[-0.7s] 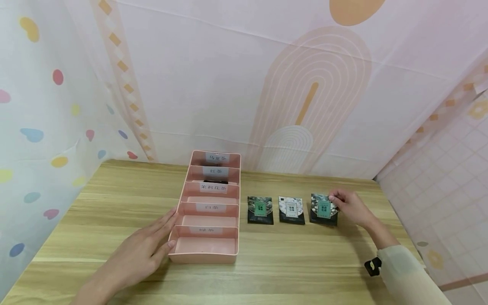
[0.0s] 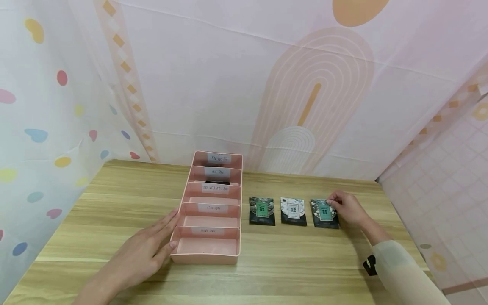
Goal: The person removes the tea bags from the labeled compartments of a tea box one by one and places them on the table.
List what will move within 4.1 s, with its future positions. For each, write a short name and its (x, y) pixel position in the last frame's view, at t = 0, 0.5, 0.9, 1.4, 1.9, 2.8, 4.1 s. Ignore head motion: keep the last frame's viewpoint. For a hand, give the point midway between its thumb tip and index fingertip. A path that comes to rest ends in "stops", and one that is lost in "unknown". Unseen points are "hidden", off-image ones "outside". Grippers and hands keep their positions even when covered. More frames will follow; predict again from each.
right hand: (316, 201) (316, 203) (316, 203) (320, 201) (316, 191) (284, 188) (228, 177)

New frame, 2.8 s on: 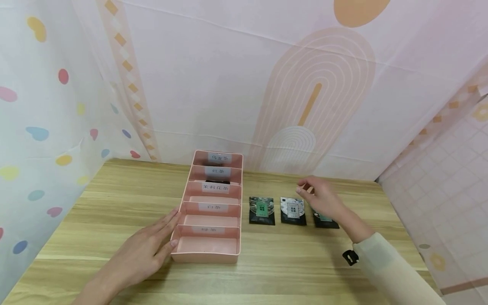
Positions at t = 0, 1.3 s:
right hand: (284, 187) (228, 177)

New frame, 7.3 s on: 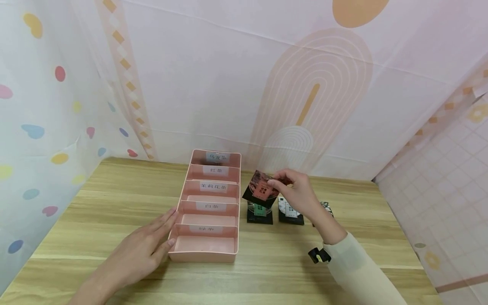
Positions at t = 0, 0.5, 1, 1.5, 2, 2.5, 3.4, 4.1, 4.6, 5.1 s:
red and black tea bag: (262, 189) (265, 200) (268, 215) (265, 230) (262, 240) (260, 244) stops
right hand: (258, 182) (261, 194) (262, 207) (258, 220) (254, 229) (251, 230) (250, 232) (251, 219) (248, 201) (241, 184)

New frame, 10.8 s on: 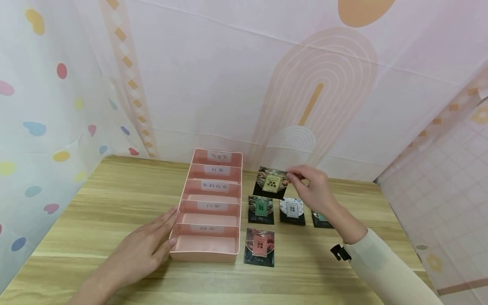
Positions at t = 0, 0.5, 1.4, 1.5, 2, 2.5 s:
yellow and black tea bag: (271, 182) (283, 194) (297, 231) (298, 234) (297, 242) (297, 248)
right hand: (275, 174) (286, 186) (296, 218) (296, 221) (295, 226) (292, 232)

